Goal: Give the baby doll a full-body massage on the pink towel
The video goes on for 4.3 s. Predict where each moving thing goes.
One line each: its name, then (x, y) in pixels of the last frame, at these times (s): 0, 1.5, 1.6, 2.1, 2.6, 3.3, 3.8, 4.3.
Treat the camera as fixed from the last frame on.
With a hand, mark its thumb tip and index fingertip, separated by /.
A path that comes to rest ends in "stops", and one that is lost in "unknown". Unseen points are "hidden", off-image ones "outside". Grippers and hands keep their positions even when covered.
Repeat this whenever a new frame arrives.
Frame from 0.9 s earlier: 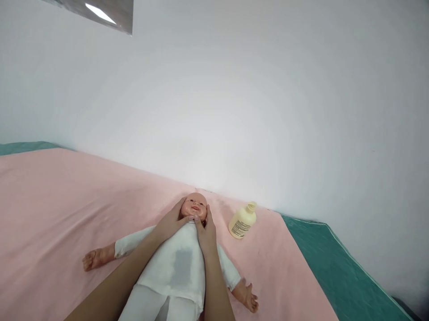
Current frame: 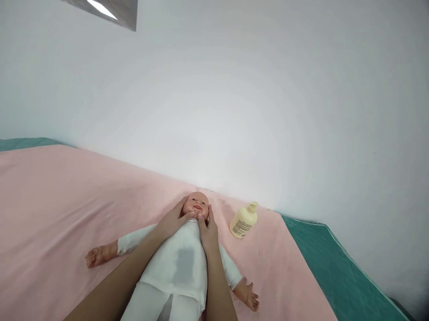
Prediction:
left hand: (194, 210)/(189, 195) (188, 205)/(187, 196) (188, 205)/(187, 196) (193, 212)/(188, 195) (187, 204)/(187, 196) (190, 208)/(187, 195) (192, 211)/(188, 196) (187, 205)/(186, 195)
right hand: (201, 212)/(210, 204) (208, 211)/(210, 204) (209, 210)/(210, 204) (198, 214)/(210, 204) (209, 210)/(210, 204) (204, 212)/(210, 204) (197, 214)/(210, 204) (209, 210)/(210, 204)

